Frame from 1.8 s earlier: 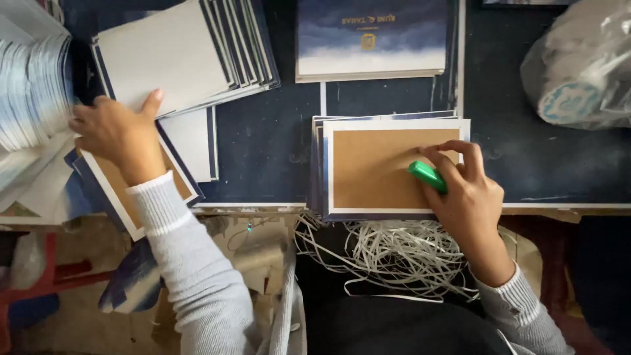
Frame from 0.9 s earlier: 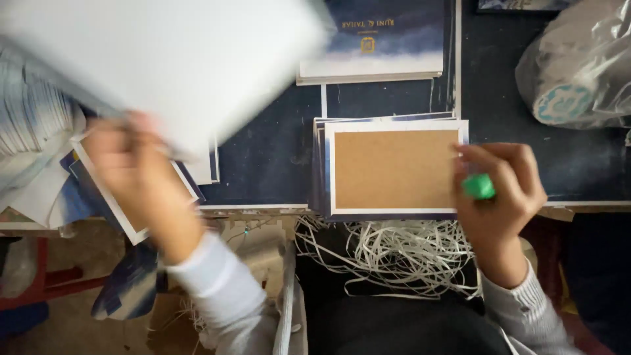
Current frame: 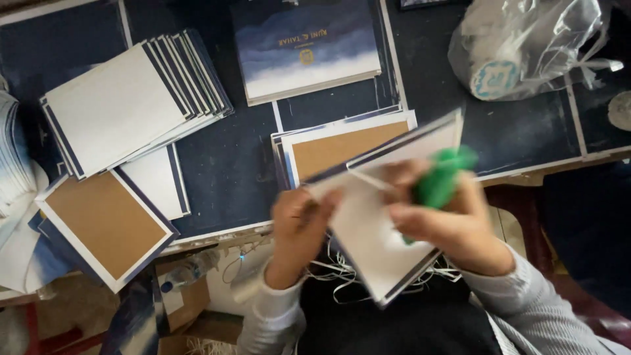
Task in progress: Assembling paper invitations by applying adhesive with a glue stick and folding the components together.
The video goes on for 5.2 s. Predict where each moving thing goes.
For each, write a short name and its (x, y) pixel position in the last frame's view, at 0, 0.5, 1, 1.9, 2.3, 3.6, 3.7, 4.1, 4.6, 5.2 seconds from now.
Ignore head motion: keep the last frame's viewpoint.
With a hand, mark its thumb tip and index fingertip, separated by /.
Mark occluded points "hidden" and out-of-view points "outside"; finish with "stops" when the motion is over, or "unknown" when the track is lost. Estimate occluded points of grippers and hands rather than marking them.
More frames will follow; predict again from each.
green stick-shaped tool: (439, 182) (438, 249) (459, 266) (523, 262) (517, 218) (424, 160) (423, 159) (425, 161) (439, 162) (432, 159)
blue and white gatefold invitation sheet: (380, 212) (40, 202) (210, 232) (387, 282) (371, 231) (352, 173) stops
blue cover board with brown back: (345, 153) (345, 153) (345, 153) (353, 166) stops
thin white tape backing strips: (370, 178) (311, 199) hidden hidden hidden hidden hidden hidden hidden hidden
left hand: (339, 198)/(329, 205) outside (94, 173)/(139, 199) (339, 187)/(338, 155) (212, 216)/(294, 219) (292, 185)/(289, 201) (292, 184)/(289, 200) (290, 177)/(290, 192) (294, 172)/(292, 188) (293, 169)/(293, 188)
right hand: (392, 221)/(400, 193) (428, 267)/(425, 253) (449, 288)/(448, 285) (487, 263)/(468, 258) (473, 209)/(477, 226) (408, 155)/(410, 130) (407, 154)/(410, 130) (411, 155)/(410, 134) (417, 154)/(424, 137) (412, 156)/(418, 133)

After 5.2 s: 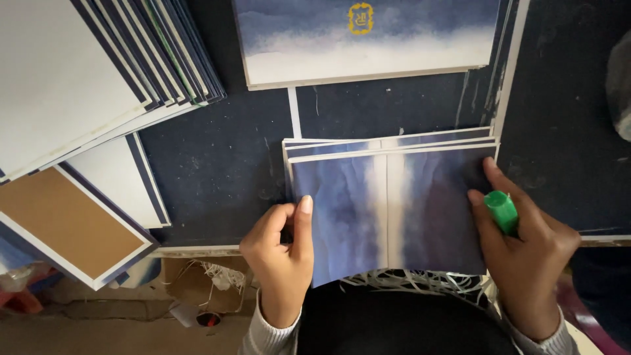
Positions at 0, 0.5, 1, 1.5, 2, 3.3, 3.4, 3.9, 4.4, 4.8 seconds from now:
green stick-shaped tool: (502, 212) (488, 205) (493, 205) (492, 206) (487, 206) (542, 225) (538, 226) (518, 202) (452, 142) (351, 235)
blue and white gatefold invitation sheet: (390, 211) (468, 236) (388, 214) (385, 212) (386, 211) (384, 205) (381, 200) (382, 195) (384, 207) (385, 200)
left hand: (306, 204)/(303, 225) (504, 325)/(449, 336) (304, 210)/(295, 243) (299, 202)/(293, 229) (303, 196)/(294, 228) (301, 187)/(288, 219) (301, 186)/(288, 223) (298, 185)/(292, 212) (305, 189)/(284, 218) (333, 262)/(285, 250)
right hand: (472, 195)/(494, 166) (480, 203)/(484, 167) (472, 184)/(486, 165) (468, 184)/(486, 163) (467, 188)/(485, 162) (485, 224)/(497, 183) (478, 219)/(486, 203) (469, 223)/(491, 218) (466, 141)/(445, 126) (336, 234)/(290, 235)

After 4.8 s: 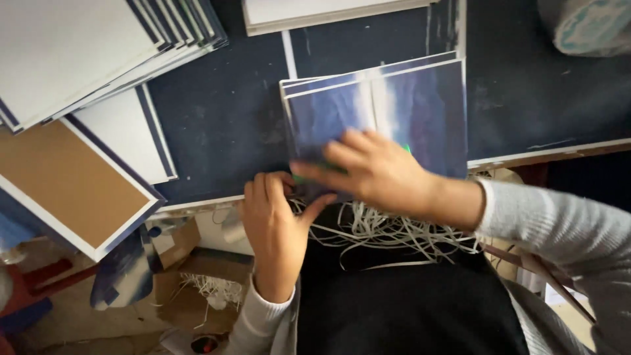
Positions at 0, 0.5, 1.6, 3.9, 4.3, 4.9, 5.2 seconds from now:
green stick-shaped tool: (350, 166) (343, 174) (420, 104) (369, 147) (408, 147) (452, 159) (421, 161)
blue and white gatefold invitation sheet: (378, 128) (376, 135) (397, 124) (372, 140) (383, 148) (309, 105) (309, 105)
blue and white gatefold invitation sheet: (64, 44) (64, 44) (64, 44) (64, 44) (64, 44) (64, 44) (54, 18)
blue cover board with brown back: (325, 7) (325, 7) (325, 7) hidden outside (370, 138) (381, 142)
left hand: (336, 196)/(290, 190) (257, 176)/(255, 166) (414, 213)/(404, 149) unknown
right hand: (336, 173)/(295, 165) (330, 176)/(282, 175) (421, 129)/(436, 79) (354, 166)/(366, 131) (394, 157)/(401, 138) (449, 152)/(438, 143) (410, 163)/(417, 134)

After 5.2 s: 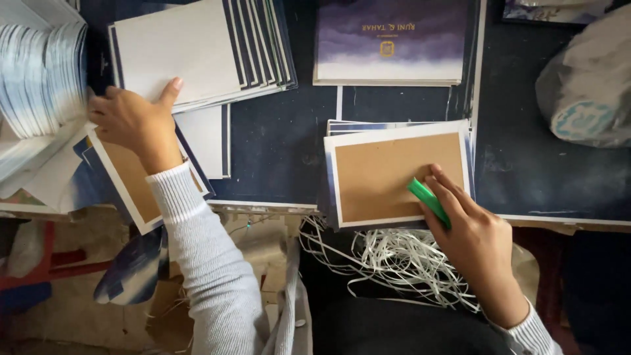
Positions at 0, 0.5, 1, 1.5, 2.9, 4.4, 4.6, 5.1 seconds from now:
green stick-shaped tool: (430, 201) (444, 203) (399, 237) (412, 250) (473, 265) hidden hidden (553, 260)
blue and white gatefold invitation sheet: (175, 54) (130, 52) (413, 100) (464, 123) (195, 117) (537, 220) (514, 225) (410, 222)
blue cover board with brown back: (398, 177) (401, 180) (460, 187) (460, 187) (460, 187) (385, 179) (366, 173) (378, 186)
left hand: (177, 81)/(111, 96) (68, 85)/(56, 89) (349, 182)/(337, 153) (387, 211)/(394, 177) (156, 151)/(142, 142) (404, 207)/(419, 182) (393, 206)/(408, 184) (317, 217)/(329, 216)
right hand: (421, 202)/(429, 178) (433, 200)/(441, 178) (380, 203)/(391, 192) (399, 212)/(408, 205) (440, 277)/(443, 274) (592, 234)/outside (590, 238)/outside (494, 230)/(522, 203)

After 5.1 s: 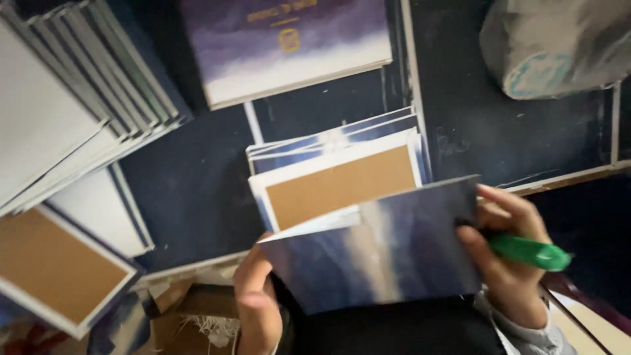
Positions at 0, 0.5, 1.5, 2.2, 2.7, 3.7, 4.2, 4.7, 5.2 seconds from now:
green stick-shaped tool: (530, 253) (438, 205) (438, 196) (442, 190) (433, 189) (476, 185) (467, 186) (464, 175) (389, 108)
blue and white gatefold invitation sheet: (373, 251) (346, 209) (349, 205) (350, 200) (351, 199) (346, 198) stops
left hand: (271, 268)/(287, 253) (274, 224)/(266, 235) (279, 211)/(270, 220) (290, 208)/(271, 224) (293, 209)/(274, 225) (282, 198)/(268, 215) (282, 197)/(265, 226) (284, 195)/(261, 227) (279, 211)/(260, 230)
right hand: (464, 229)/(488, 190) (419, 188)/(424, 155) (420, 185)/(420, 153) (423, 177)/(424, 148) (422, 179)/(416, 147) (429, 192)/(434, 156) (426, 207)/(439, 215) (445, 203)/(471, 159) (413, 115)/(385, 102)

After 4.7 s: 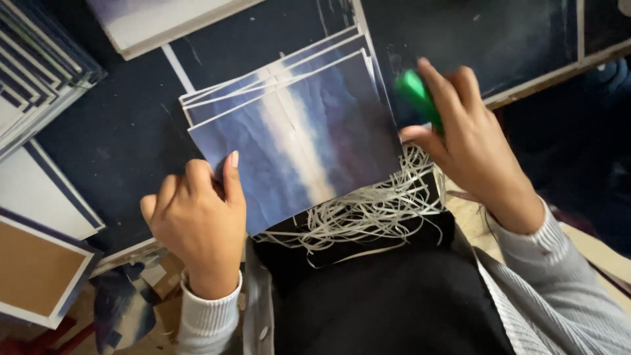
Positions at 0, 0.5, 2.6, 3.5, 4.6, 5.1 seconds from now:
green stick-shaped tool: (420, 99) (327, 31) (364, 80) (361, 125) (290, 138) (293, 138)
blue and white gatefold invitation sheet: (298, 143) (298, 148) (295, 134) (293, 129) (297, 131) (297, 133)
left hand: (232, 150)/(213, 188) (229, 168)/(213, 191) (255, 207)/(209, 213) (258, 207)/(211, 201) unknown
right hand: (403, 133)/(425, 79) (357, 36)/(319, 23) (407, 123)/(415, 97) (405, 140)/(356, 127) (283, 168)/(285, 126) (290, 163)/(289, 134)

